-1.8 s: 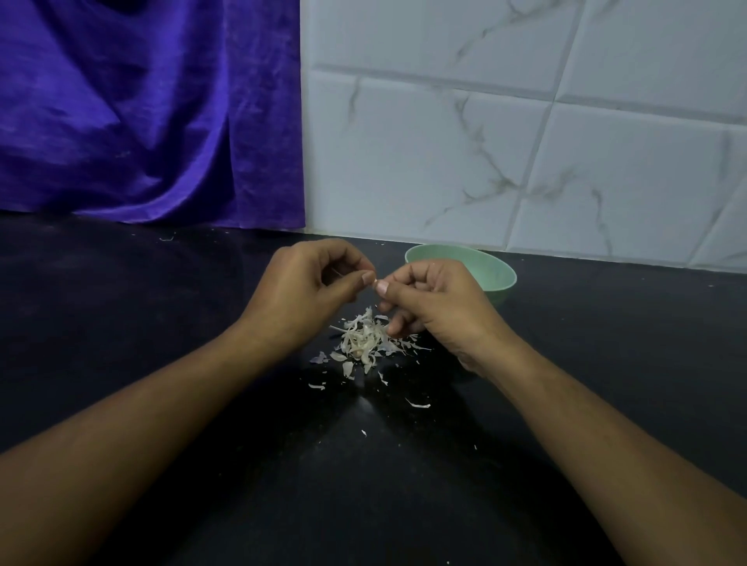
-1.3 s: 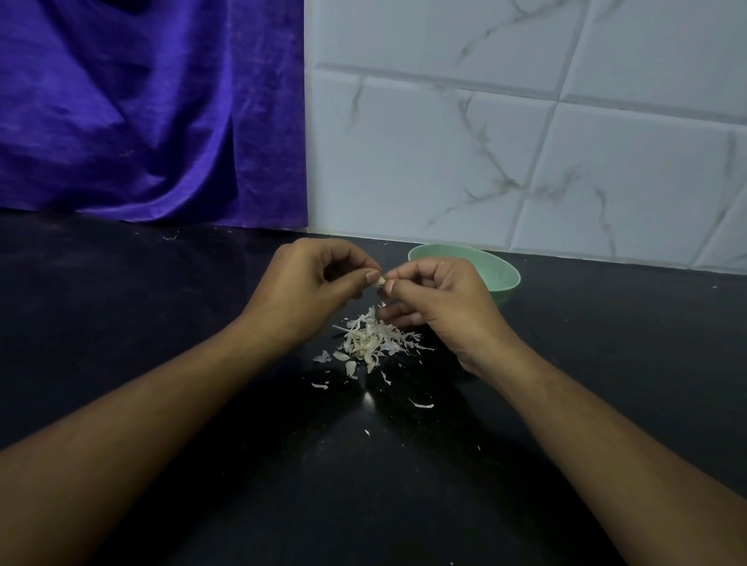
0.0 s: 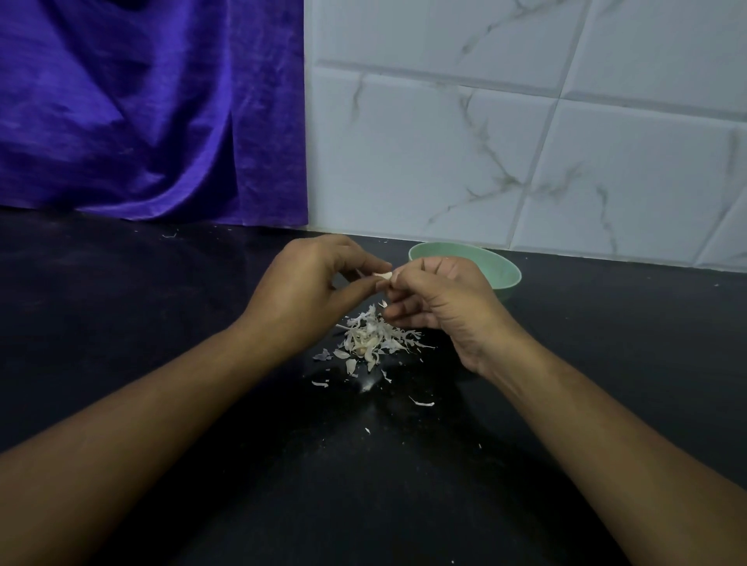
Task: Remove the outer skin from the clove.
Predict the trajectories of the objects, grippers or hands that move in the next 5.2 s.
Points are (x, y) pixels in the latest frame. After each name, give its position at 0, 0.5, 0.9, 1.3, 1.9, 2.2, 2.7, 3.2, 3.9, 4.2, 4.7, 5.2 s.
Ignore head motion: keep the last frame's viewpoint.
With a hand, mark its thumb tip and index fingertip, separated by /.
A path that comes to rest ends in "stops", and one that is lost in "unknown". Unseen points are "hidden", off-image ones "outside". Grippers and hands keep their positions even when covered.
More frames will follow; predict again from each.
small garlic clove: (384, 275) (387, 272) (365, 242) (365, 259) (380, 275) (383, 278) (387, 282) (391, 270) (389, 267) (370, 243) (376, 255) (379, 262)
left hand: (385, 282)/(392, 265) (387, 277)/(388, 267) (366, 252)/(366, 240) (367, 251)/(360, 252) (378, 274)/(371, 272) (376, 280)/(375, 276) (382, 286)/(385, 281) (381, 271)/(381, 265) (388, 274)/(387, 263) (366, 254)/(371, 243) (373, 264)/(377, 251) (376, 273)/(374, 261)
right hand: (393, 284)/(386, 286) (392, 282)/(380, 285) (385, 285)/(382, 295) (385, 277)/(393, 291) (387, 277)/(380, 280) (387, 278)/(382, 283) (385, 287)/(391, 296) (393, 277)/(388, 282) (390, 282)/(384, 283) (389, 274)/(388, 286) (402, 267)/(395, 272) (386, 272)/(386, 259)

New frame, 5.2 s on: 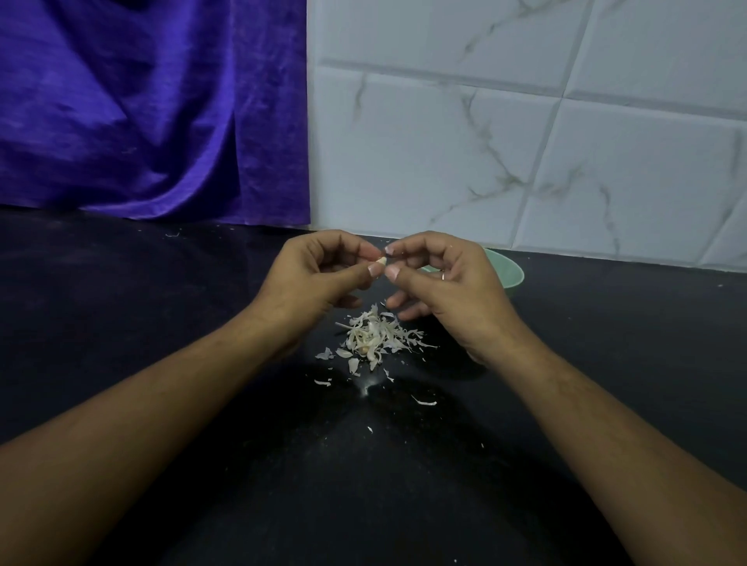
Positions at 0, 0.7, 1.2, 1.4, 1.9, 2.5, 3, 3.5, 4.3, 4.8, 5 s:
small garlic clove: (382, 261) (388, 260) (385, 271) (384, 274) (382, 271) (383, 271) (402, 259) (391, 263) (383, 270) stops
left hand: (379, 272)/(377, 261) (380, 273)/(376, 268) (380, 275)/(374, 269) (382, 281)/(380, 265) (384, 281)/(385, 252) (379, 279)/(391, 245) (376, 278)/(390, 256) (381, 259)/(382, 265) (379, 272)/(378, 277) stops
right hand: (389, 271)/(389, 258) (393, 267)/(390, 266) (389, 269)/(390, 272) (386, 272)/(388, 276) (385, 279)/(377, 273) (382, 278)/(374, 272) (404, 258)/(404, 252) (395, 265)/(399, 258) (391, 276)/(389, 272) (384, 273)/(383, 270) (379, 281)/(385, 271)

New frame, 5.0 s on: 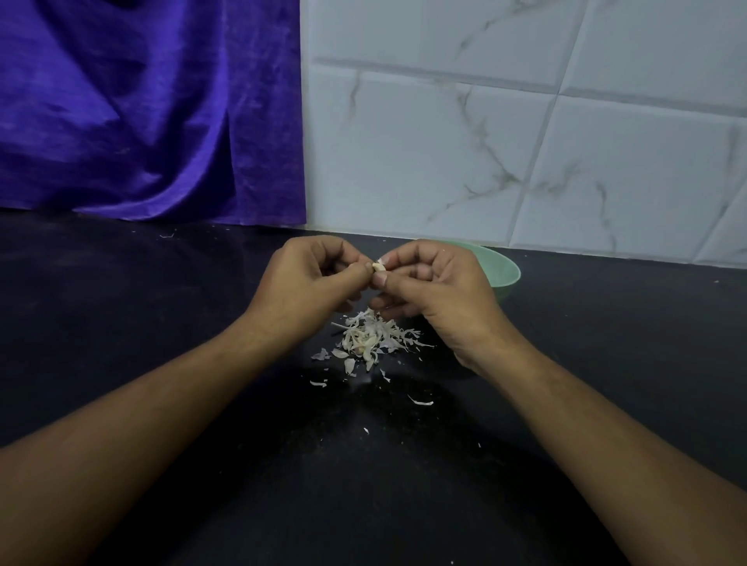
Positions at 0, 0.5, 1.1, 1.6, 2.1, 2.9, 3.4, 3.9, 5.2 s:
small garlic clove: (378, 266) (400, 241) (383, 261) (383, 267) (377, 272) (386, 260) (388, 256) (385, 254) (380, 268)
right hand: (374, 281)/(381, 271) (395, 250)/(388, 251) (386, 270)/(385, 263) (381, 277)/(383, 271) (377, 284)/(376, 270) (387, 270)/(389, 259) (384, 269)/(385, 259) (389, 260)/(382, 254) (386, 278)/(387, 265)

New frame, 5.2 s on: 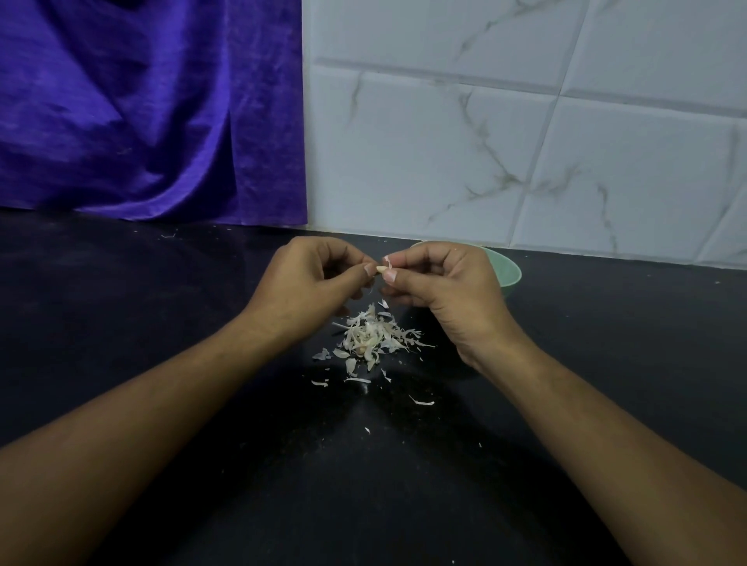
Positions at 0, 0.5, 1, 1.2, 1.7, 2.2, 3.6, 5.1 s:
small garlic clove: (382, 268) (377, 275) (398, 244) (391, 247) (389, 258) (381, 275) (393, 253) (391, 255)
left hand: (371, 265)/(372, 272) (368, 270)/(369, 283) (364, 276)/(364, 289) (355, 261)/(363, 283) (372, 272)/(352, 278) (377, 265)/(370, 278) (361, 257)/(352, 284) (360, 255)/(356, 284)
right hand: (387, 279)/(388, 266) (375, 285)/(377, 274) (397, 256)/(390, 249) (395, 257)/(384, 252) (388, 272)/(383, 260) (380, 283)/(370, 273) (393, 263)/(383, 255) (391, 263)/(379, 256)

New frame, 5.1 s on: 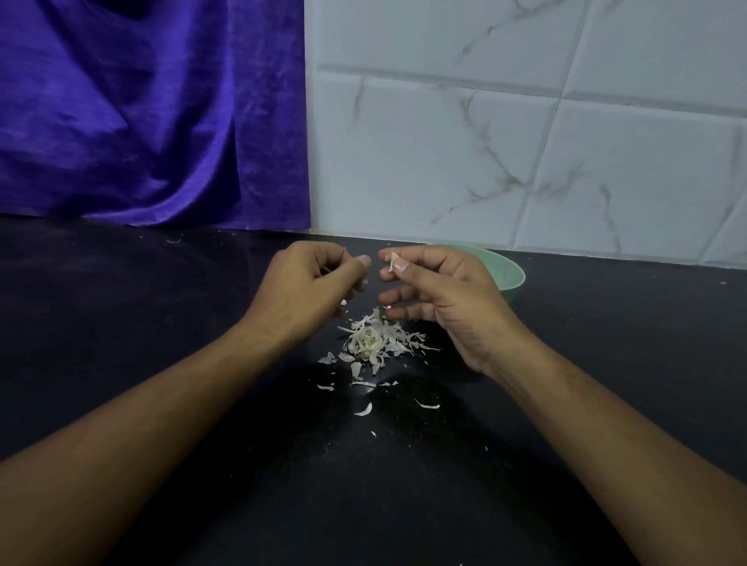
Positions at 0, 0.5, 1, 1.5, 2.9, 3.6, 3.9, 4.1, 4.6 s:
small garlic clove: (394, 259) (381, 274) (381, 276) (393, 264) (378, 277) (382, 274) (385, 268) (398, 254) (404, 250)
left hand: (365, 259)/(360, 288) (373, 250)/(372, 278) (361, 268)/(370, 265) (356, 264)/(372, 269) (371, 267)/(371, 281) (374, 264)/(373, 278) (374, 263)/(373, 276) (369, 262)/(367, 276) (377, 266)/(356, 287)
right hand: (395, 267)/(383, 260) (386, 281)/(373, 260) (387, 280)/(374, 256) (391, 274)/(392, 264) (379, 286)/(381, 277) (381, 284)/(381, 278) (382, 279)/(380, 272) (396, 262)/(392, 255) (404, 260)/(401, 248)

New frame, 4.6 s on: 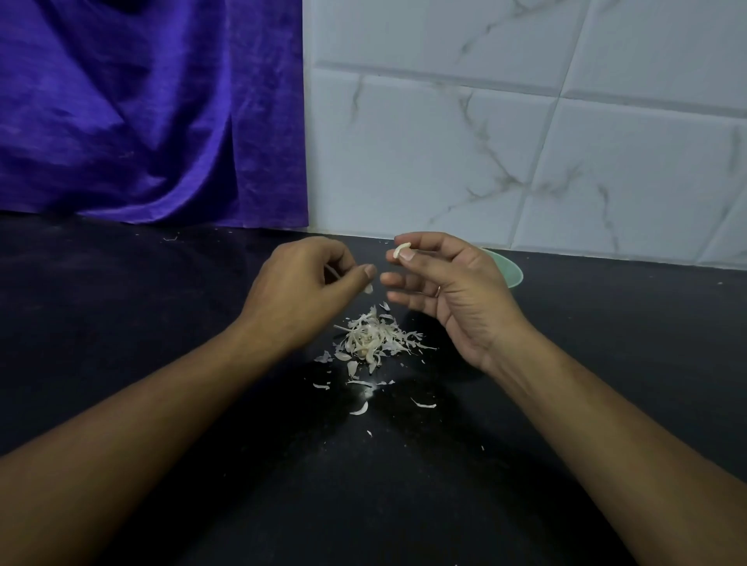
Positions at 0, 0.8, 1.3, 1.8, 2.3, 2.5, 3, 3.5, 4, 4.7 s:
small garlic clove: (402, 249) (385, 269) (382, 273) (386, 265) (388, 262) (386, 265) (383, 273) (383, 270) (397, 266) (387, 263)
left hand: (374, 264)/(353, 285) (380, 271)/(383, 275) (373, 274)/(369, 286) (378, 260)/(377, 262) (380, 265)/(377, 263) (376, 261)/(373, 264) (379, 257)/(371, 274) (374, 271)/(368, 285) (373, 266)/(364, 286) (378, 260)/(378, 264)
right hand: (401, 258)/(399, 247) (392, 274)/(387, 265) (387, 279)/(379, 271) (387, 273)/(384, 261) (386, 274)/(389, 262) (387, 275)/(387, 261) (381, 286)/(387, 271) (384, 279)/(385, 264) (391, 271)/(394, 259) (391, 264)/(392, 264)

